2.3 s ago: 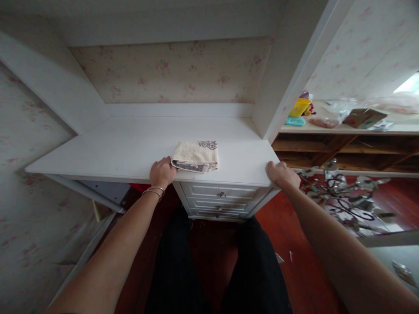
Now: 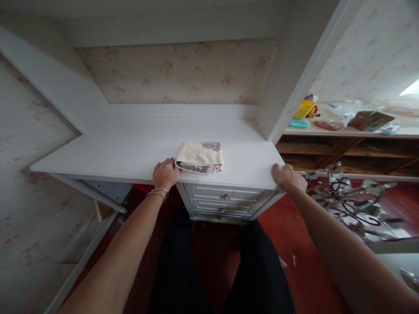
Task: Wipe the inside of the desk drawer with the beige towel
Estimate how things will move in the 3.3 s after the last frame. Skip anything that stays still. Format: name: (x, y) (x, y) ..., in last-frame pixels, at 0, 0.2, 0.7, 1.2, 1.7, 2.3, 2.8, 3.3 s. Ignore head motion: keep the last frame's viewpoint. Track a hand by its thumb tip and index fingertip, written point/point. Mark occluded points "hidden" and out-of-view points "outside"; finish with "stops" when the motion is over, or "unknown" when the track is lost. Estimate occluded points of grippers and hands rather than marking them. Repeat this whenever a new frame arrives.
right hand: (276, 165)/(283, 170) (276, 165)/(284, 171) (276, 165)/(284, 171) (276, 165)/(284, 171) (276, 165)/(284, 171) (287, 193)/(279, 187) (223, 198)/(221, 197) (224, 211)/(223, 216)

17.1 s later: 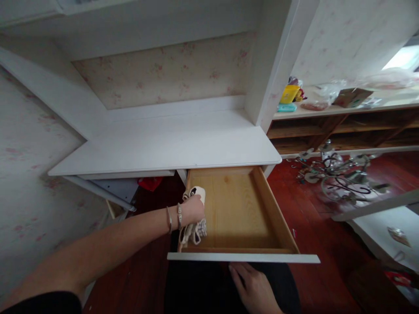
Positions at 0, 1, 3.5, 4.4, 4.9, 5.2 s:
beige patterned towel: (195, 223) (199, 190) (264, 177) (206, 224) (158, 211) (175, 216)
white-fronted wooden desk drawer: (234, 220) (235, 219) (233, 222) (235, 204) (231, 190) (228, 182)
left hand: (196, 214)/(193, 219) (193, 185)/(198, 184) (260, 180)/(270, 175) (196, 235)/(212, 232) (151, 224)/(143, 211) (171, 213)/(167, 209)
right hand: (233, 268)/(226, 269) (234, 266)/(228, 270) (232, 266)/(228, 271) (229, 238)/(227, 247) (225, 207)/(226, 218) (223, 192)/(222, 199)

